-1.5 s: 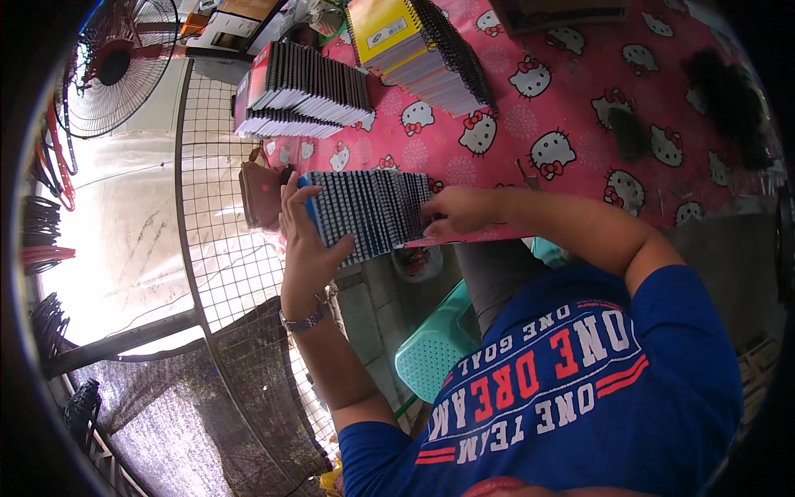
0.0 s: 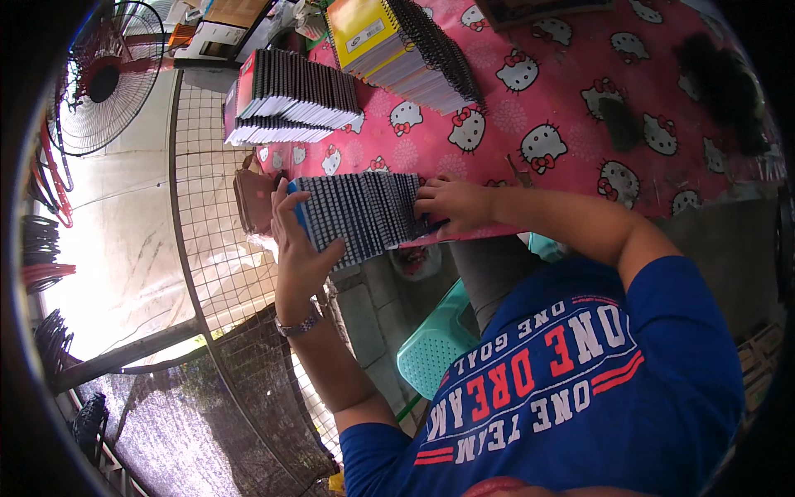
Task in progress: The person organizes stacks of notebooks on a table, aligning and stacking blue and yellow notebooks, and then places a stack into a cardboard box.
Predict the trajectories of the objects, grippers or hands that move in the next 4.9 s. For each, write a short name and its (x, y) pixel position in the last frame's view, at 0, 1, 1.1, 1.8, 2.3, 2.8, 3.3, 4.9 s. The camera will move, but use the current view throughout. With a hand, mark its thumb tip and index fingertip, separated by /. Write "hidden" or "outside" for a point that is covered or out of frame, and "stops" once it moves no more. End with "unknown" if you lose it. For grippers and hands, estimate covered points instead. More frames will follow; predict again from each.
stack of blue spiral notebooks: hidden (352, 215) (353, 216) (354, 214) (354, 213) (338, 223) stops
right hand: (444, 235)/(417, 215) (440, 238)/(423, 218) (442, 239)/(421, 218) (438, 234)/(422, 218) (435, 235)/(429, 221) (452, 235)/(430, 214) (442, 240)/(419, 218) (444, 244)/(437, 229)

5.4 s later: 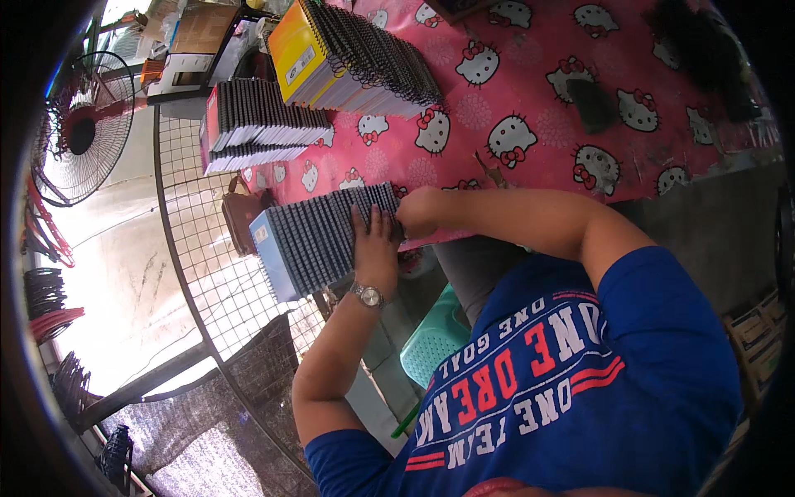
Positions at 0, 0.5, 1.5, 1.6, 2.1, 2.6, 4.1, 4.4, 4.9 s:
stack of blue spiral notebooks: (318, 239) (315, 241) (294, 258) (272, 262) (243, 235) (230, 204) stops
stack of yellow spiral notebooks: (348, 60) (348, 60) (348, 60) (348, 60) (348, 60) (348, 60) (348, 60) (339, 55) (339, 163)
blue-handled pliers: hidden hidden (427, 167) (476, 138) stops
left hand: (392, 249)/(397, 227) (393, 248)/(398, 227) (392, 249)/(380, 242) (399, 242)/(382, 233) (373, 222)/(359, 219) (328, 203)/(312, 197) (337, 135)/(334, 132) (365, 102)/(380, 86) (361, 185)/(369, 162)
right hand: (424, 242)/(422, 230) (422, 243)/(414, 228) (419, 206)/(408, 193) (402, 212)/(392, 200) (362, 190)/(363, 178) (318, 177)/(316, 169) (445, 56)/(433, 55) (420, 57)/(410, 59) (406, 165)/(399, 144)

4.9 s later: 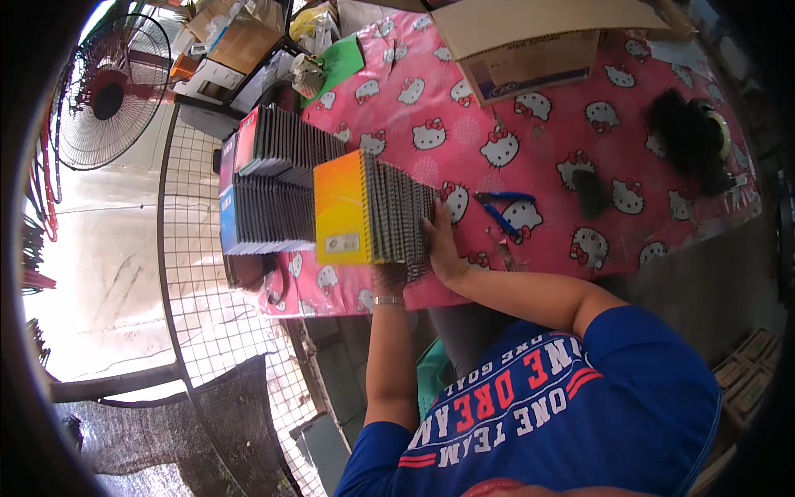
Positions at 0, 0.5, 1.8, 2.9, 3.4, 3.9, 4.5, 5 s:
stack of yellow spiral notebooks: (370, 214) (354, 264) (360, 243) stops
blue-handled pliers: (502, 209) (502, 209) (395, 262) (408, 262) (407, 259) (407, 267) (408, 278) (415, 273)
left hand: (376, 239)/(385, 219) (353, 275)/(361, 258) (375, 307)/(369, 306) (379, 312)/(376, 309) (382, 313)/(376, 307) (383, 310)/(382, 308) (394, 306)/(391, 304) (397, 308)/(392, 304)
right hand: (423, 228)/(421, 207) (456, 241)/(460, 208) (398, 260)/(387, 251) (409, 253)/(408, 245) (410, 260)/(411, 250) (416, 260)/(417, 251) (421, 264)/(424, 256) (431, 261)/(433, 253)

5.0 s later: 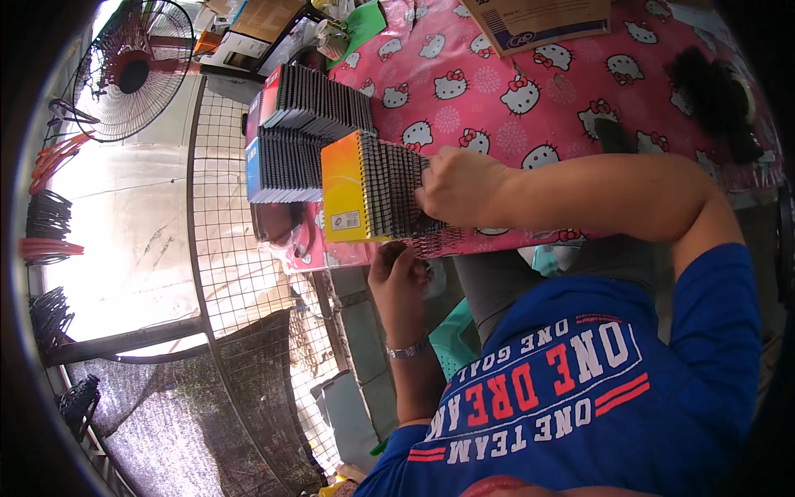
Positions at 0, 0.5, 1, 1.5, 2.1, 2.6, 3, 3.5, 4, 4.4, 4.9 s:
blue-handled pliers: (425, 210) (433, 209) (432, 211) (434, 211) (440, 220) hidden hidden hidden hidden hidden hidden
left hand: (410, 250)/(405, 246) (414, 248)/(407, 247) (410, 247)/(403, 244) (420, 246)/(404, 241) (429, 246)/(411, 240) (430, 246)/(411, 241) (436, 245)/(414, 241) (438, 242)/(419, 239) (436, 244)/(423, 241) (438, 242)/(425, 241) (444, 238)/(431, 241)
right hand: (444, 202)/(447, 195) (450, 200)/(450, 189) (448, 205)/(449, 195) (447, 200)/(448, 191) (453, 211)/(456, 202) (462, 212)/(463, 204) (465, 211)/(465, 203) (467, 207)/(466, 199) (469, 205)/(468, 199) (471, 213)/(474, 207) (471, 204)/(474, 200)

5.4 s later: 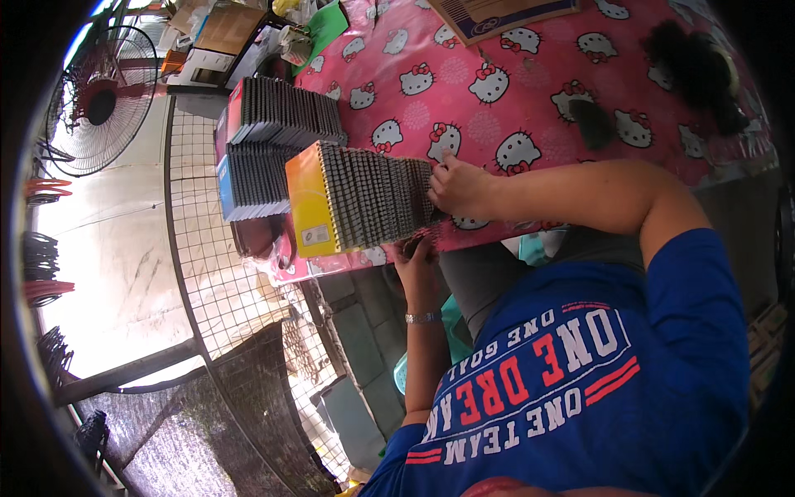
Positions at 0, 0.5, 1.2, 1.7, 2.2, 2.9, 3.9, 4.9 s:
left hand: (429, 235)/(416, 236) (436, 237)/(418, 230) (433, 237)/(419, 238) (441, 233)/(424, 233) (442, 233)/(425, 231) (443, 233)/(425, 229) (403, 279)/(396, 273) (387, 331)/(384, 327)
right hand: (447, 196)/(448, 191) (444, 200)/(445, 193) (449, 198)/(449, 191) (449, 199)/(451, 194) (453, 203)/(454, 199) (455, 197)/(456, 192) (504, 200)/(489, 185) (498, 186)/(477, 167)

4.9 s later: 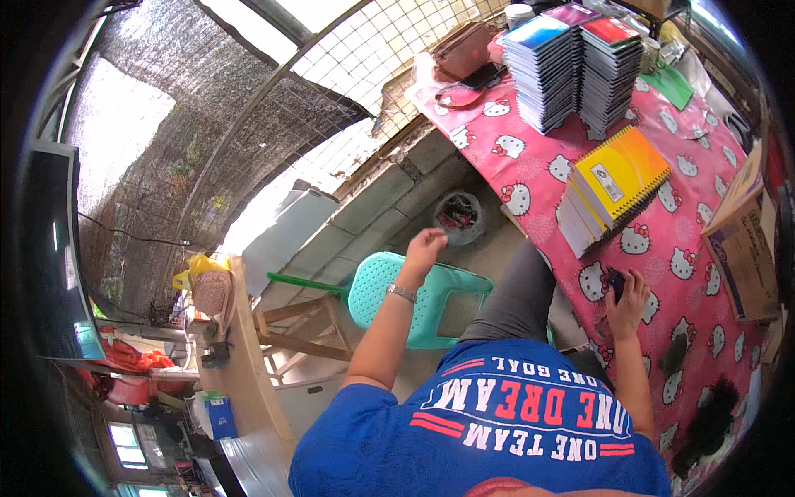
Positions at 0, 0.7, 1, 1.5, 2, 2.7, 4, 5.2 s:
blue-handled pliers: (615, 283) (611, 247) (609, 249) (619, 254) (618, 252) (591, 259) (607, 257) (597, 259)
left hand: (446, 239)/(445, 233) (629, 213)/(649, 192) (622, 202)/(646, 194) (618, 205)/(645, 199) (608, 203)/(640, 198) (592, 200)/(634, 196) (597, 208)/(645, 193) (595, 208)/(648, 193)
right hand: (614, 292)/(626, 271) (601, 261)/(627, 230) (597, 257)/(616, 229) (605, 262)/(618, 234) (608, 261)/(617, 237) (592, 258)/(585, 245) (603, 259)/(606, 241) (589, 269)/(599, 243)

